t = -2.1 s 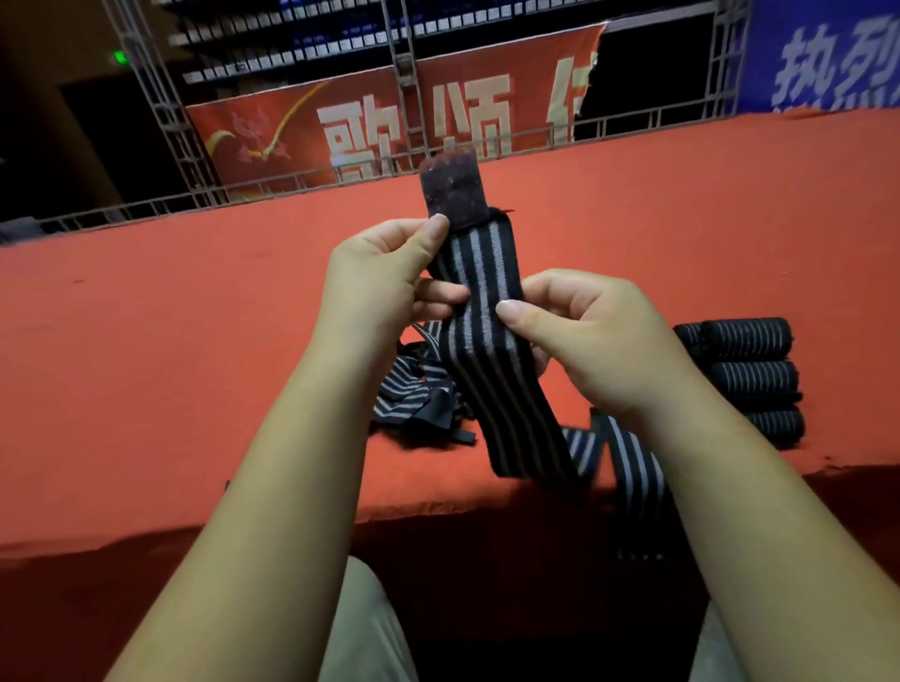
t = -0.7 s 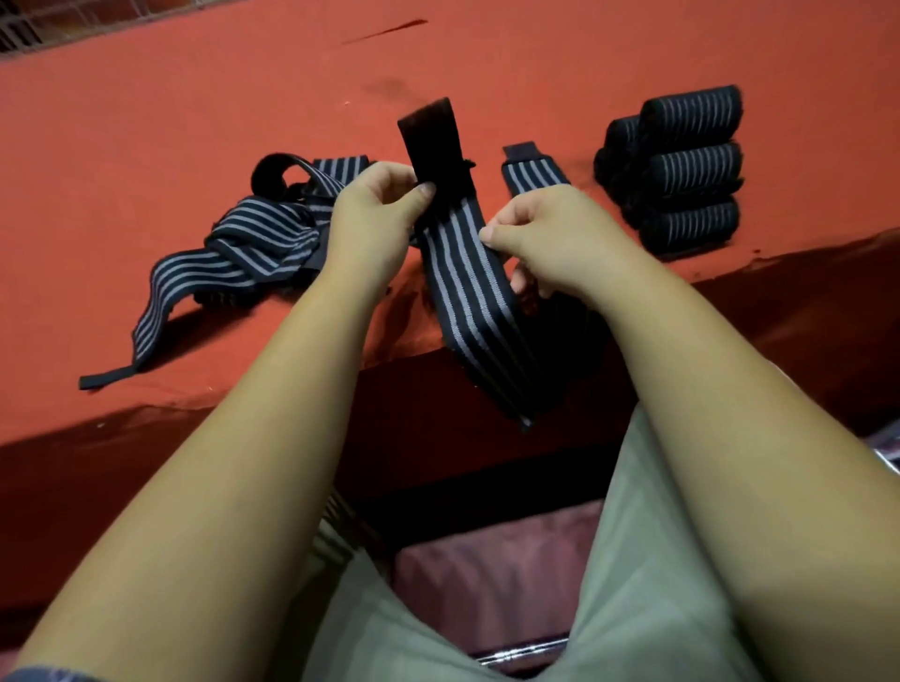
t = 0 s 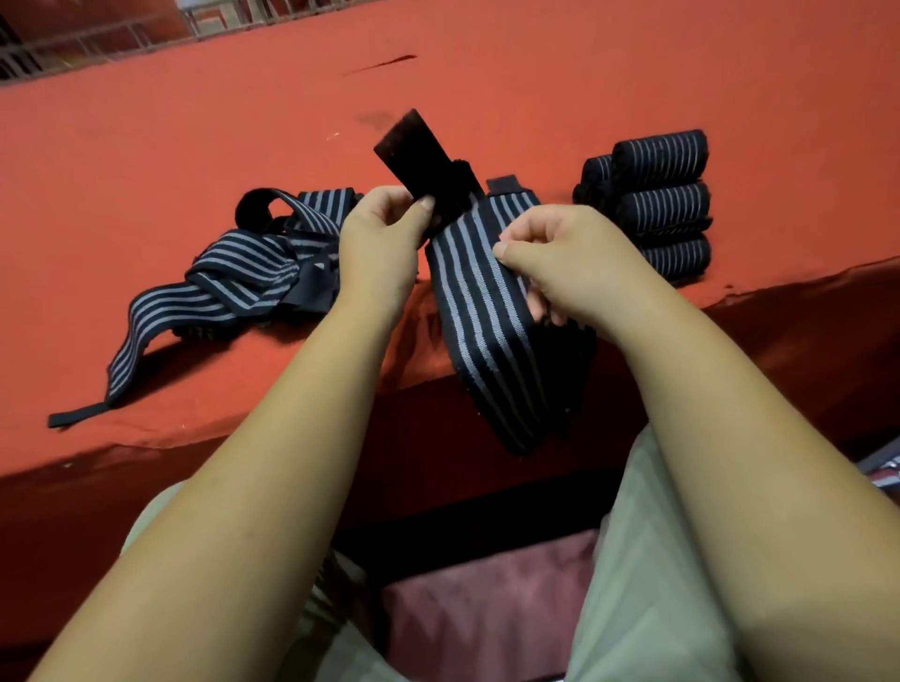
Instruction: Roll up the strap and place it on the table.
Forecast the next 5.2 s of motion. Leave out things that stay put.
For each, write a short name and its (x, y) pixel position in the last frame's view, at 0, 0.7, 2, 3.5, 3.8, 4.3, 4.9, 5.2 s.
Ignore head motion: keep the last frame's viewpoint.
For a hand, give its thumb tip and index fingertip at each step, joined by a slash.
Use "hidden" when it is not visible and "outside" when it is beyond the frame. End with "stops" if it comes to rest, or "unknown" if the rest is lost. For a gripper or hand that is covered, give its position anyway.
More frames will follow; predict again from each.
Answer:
black strap with grey stripes: (481, 302) (528, 287) (498, 207) (398, 317) (393, 297) (404, 314) (408, 306) (409, 302)
black strap with grey stripes: (512, 201) hidden (521, 237) (393, 319) (388, 300) (398, 318) (403, 311) (403, 307)
left hand: (429, 204)/(430, 207) (485, 174)/(486, 178) (412, 51)/(433, 34) (336, 203)/(354, 187) (328, 202)/(345, 192) (335, 207)/(355, 189) (350, 216)/(359, 205) (366, 228)/(373, 223)
right hand: (504, 245)/(503, 260) (549, 218)/(549, 220) (491, 91)/(495, 44) (398, 194)/(400, 220) (407, 197)/(385, 190) (417, 216)/(391, 191) (406, 233)/(410, 193) (406, 239)/(406, 213)

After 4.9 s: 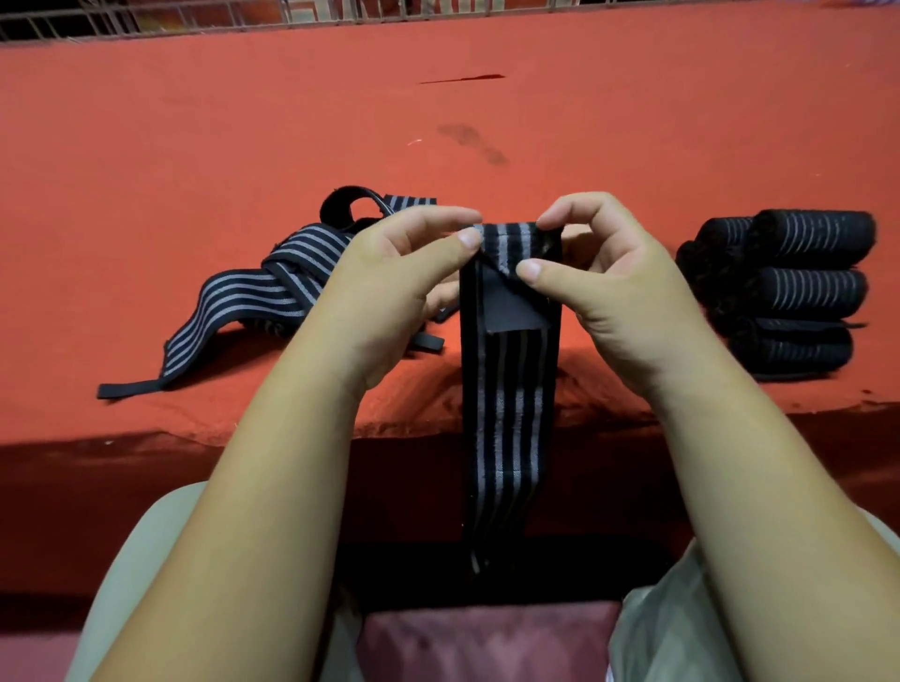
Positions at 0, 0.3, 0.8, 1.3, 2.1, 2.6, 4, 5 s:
black strap with grey stripes: (510, 352) (510, 346) (505, 331) (494, 328) (506, 344) (513, 334) (529, 339) (525, 336)
black strap with grey stripes: (510, 359) (510, 353) (506, 338) (494, 335) (507, 351) (513, 341) (529, 346) (525, 343)
left hand: (469, 242)/(478, 230) (484, 258)/(490, 252) (486, 275)/(487, 259) (470, 275)/(469, 261) (446, 292)/(476, 271) (497, 300)/(500, 290) (487, 282)/(513, 288) (518, 315)/(506, 253)
right hand: (527, 271)/(544, 229) (525, 278)/(524, 247) (527, 287)/(513, 281) (526, 293)/(505, 295) (524, 300)/(509, 278) (526, 288)/(509, 299) (554, 295)/(546, 259) (561, 288)/(534, 263)

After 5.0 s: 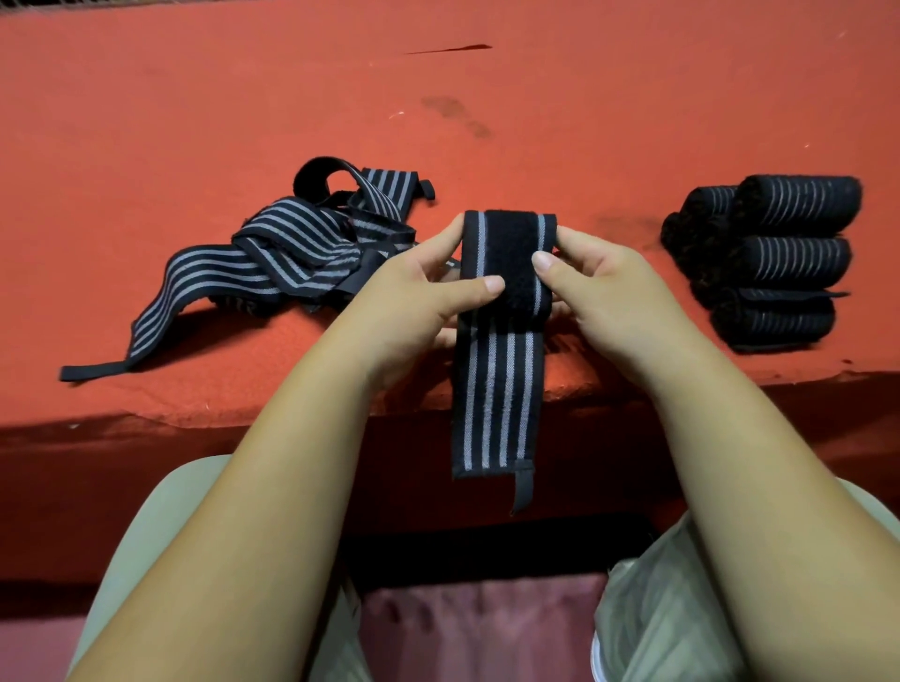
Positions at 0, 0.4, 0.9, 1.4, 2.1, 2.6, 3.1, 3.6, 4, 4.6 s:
black strap with grey stripes: (505, 309) (506, 299) (511, 278) (504, 292) (508, 270) (534, 252) (584, 222) (590, 233) (594, 228) (597, 230)
black strap with grey stripes: (505, 316) (506, 306) (511, 285) (504, 298) (508, 277) (533, 257) (583, 228) (589, 238) (593, 233) (597, 234)
left hand: (497, 287)/(485, 223) (476, 275)/(487, 238) (474, 275)/(485, 272) (478, 253)/(497, 272) (488, 232)/(506, 256) (523, 270)/(520, 241) (570, 240)/(572, 230) (585, 228)/(576, 244) (544, 255)/(557, 251) (376, 261)/(369, 224)
right hand: (542, 259)/(514, 233) (538, 268)/(523, 268) (539, 271)/(542, 237) (548, 286)/(530, 258) (543, 258)/(519, 258) (578, 238)/(577, 229) (644, 228)/(627, 193) (646, 245)/(623, 213) (661, 231)/(633, 200) (479, 248)/(461, 244)

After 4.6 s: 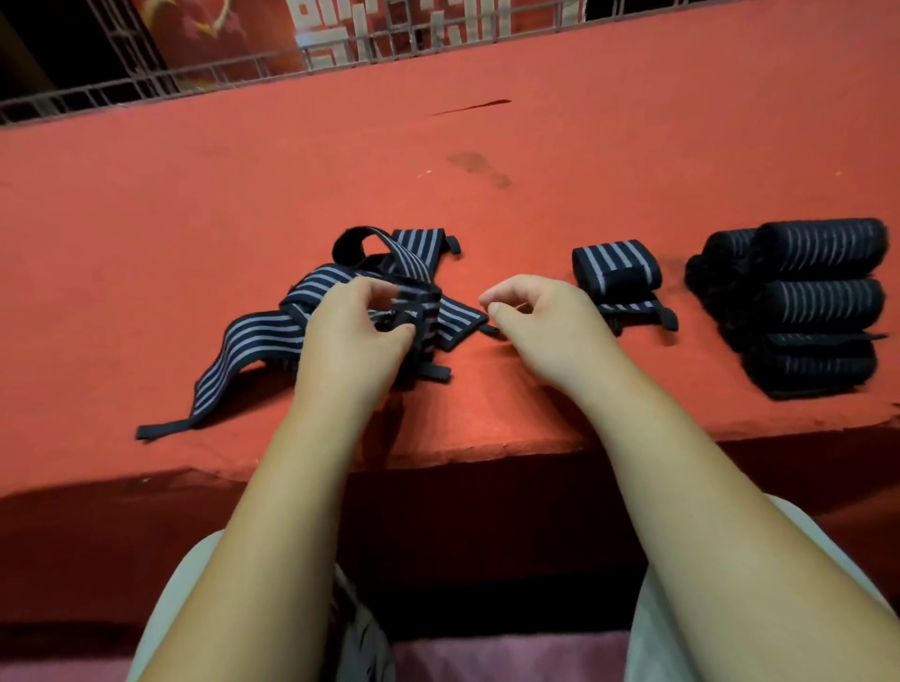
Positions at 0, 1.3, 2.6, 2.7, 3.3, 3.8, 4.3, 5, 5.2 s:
black strap with grey stripes: (337, 293) (344, 302) (412, 277) (417, 270) (418, 255) (415, 269) (395, 280) (328, 235) (294, 198)
left hand: (404, 322)/(397, 290) (313, 292)/(331, 292) (360, 317)/(364, 304) (366, 316)/(365, 297) (353, 235)/(348, 298) (431, 292)/(402, 250) (377, 262)/(380, 300) (290, 186)/(316, 212) (256, 118)/(282, 153)
right hand: (500, 305)/(482, 302) (443, 326)/(431, 330) (466, 262)/(467, 299) (474, 256)/(471, 292) (511, 248)/(491, 269) (450, 258)/(454, 280) (445, 304)/(439, 285) (410, 260)/(412, 242) (335, 162)/(344, 137)

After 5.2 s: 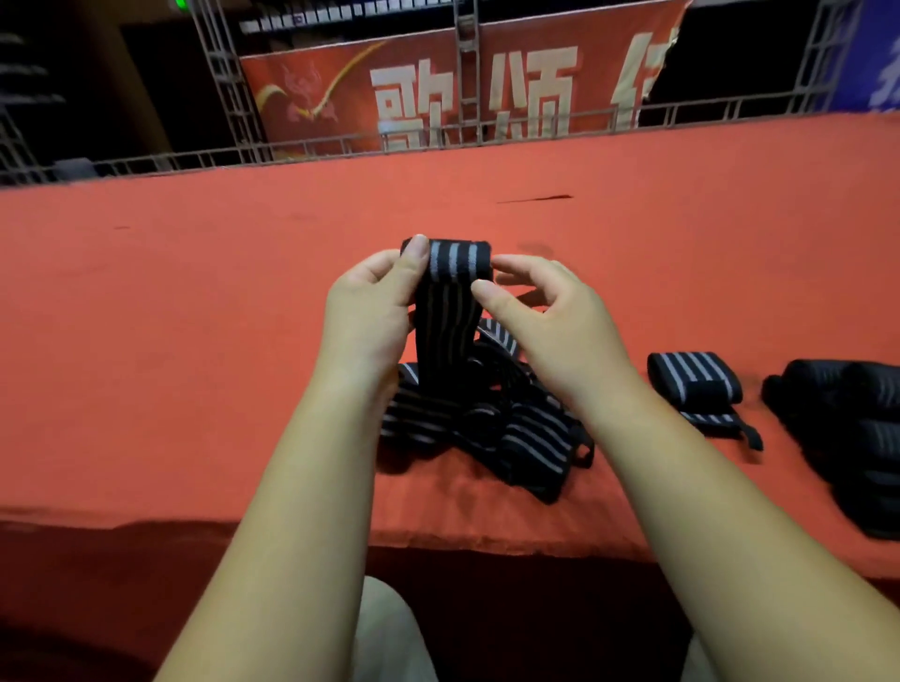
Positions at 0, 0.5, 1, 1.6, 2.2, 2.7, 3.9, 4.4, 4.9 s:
black strap with grey stripes: (450, 309) (380, 147) (360, 121) (681, 459) (668, 427) (636, 447) (642, 477) stops
black strap with grey stripes: hidden hidden hidden hidden hidden (506, 375) (507, 303) (543, 251) (560, 235)
tangled bunch of black striped straps: (478, 422) (478, 422) (478, 422) (478, 422) (451, 401) (413, 399) (411, 395) (416, 384) (414, 392)
left hand: (426, 244)/(440, 270) (418, 123)/(431, 150) (409, 167)/(424, 190) (552, 381)/(571, 375) (571, 452)/(580, 402) (496, 399)/(502, 373) (449, 428)/(461, 398) (445, 430)/(459, 399) (465, 395)/(454, 378)
right hand: (483, 283)/(487, 261) (483, 93)/(473, 109) (567, 4)/(550, 5) (656, 192)/(641, 201) (693, 285)/(687, 280) (623, 316)/(622, 305) (572, 261)/(560, 263) (636, 157)/(629, 153) (653, 146)/(634, 148)

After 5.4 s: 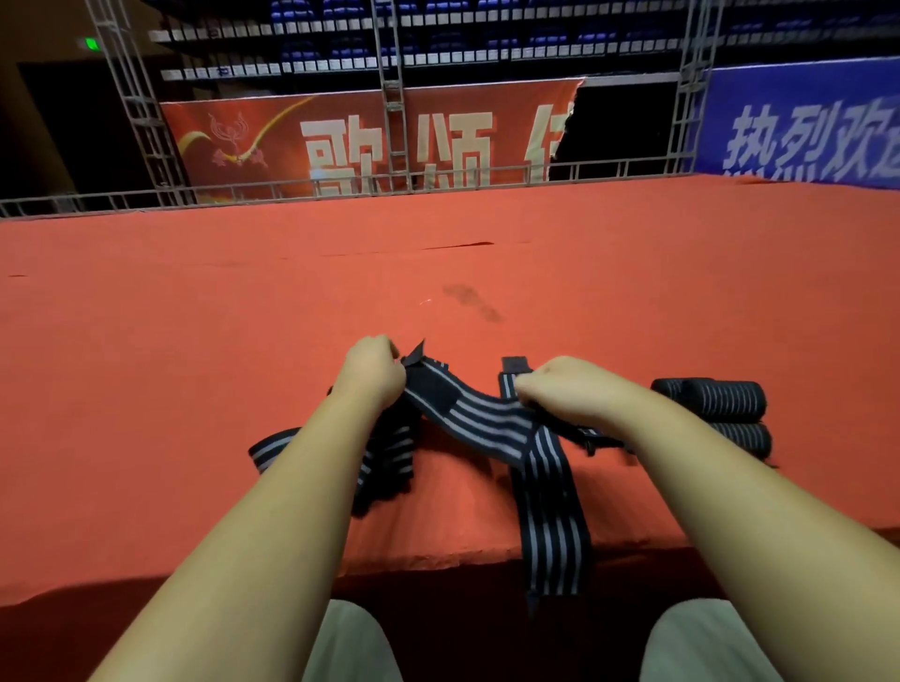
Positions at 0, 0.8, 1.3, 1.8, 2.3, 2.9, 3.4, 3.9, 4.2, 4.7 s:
black strap with grey stripes: (478, 415) (449, 423) (469, 404) (477, 377) (446, 320) (487, 287) (531, 398) (551, 462) (578, 479) (579, 472)
tangled bunch of black striped straps: (373, 450) (370, 441) (367, 447) (343, 436) (369, 461) (369, 461) (369, 461) (369, 461) (369, 461) (391, 435)
left hand: (387, 369)/(389, 365) (400, 361)/(394, 372) (316, 375)/(327, 386) (402, 412)/(413, 405) (401, 377)/(422, 371) (430, 358)/(445, 353) (466, 310)/(457, 314) (479, 348)/(451, 323) (485, 378)/(486, 373) (499, 418)/(497, 416)
right hand: (526, 389)/(543, 405) (419, 372)/(427, 384) (459, 359)/(459, 364) (473, 344)/(469, 347) (456, 279)/(450, 279) (507, 273)/(487, 271) (522, 345)/(518, 381) (531, 378)/(524, 383) (553, 376)/(549, 388) (583, 370)/(570, 381)

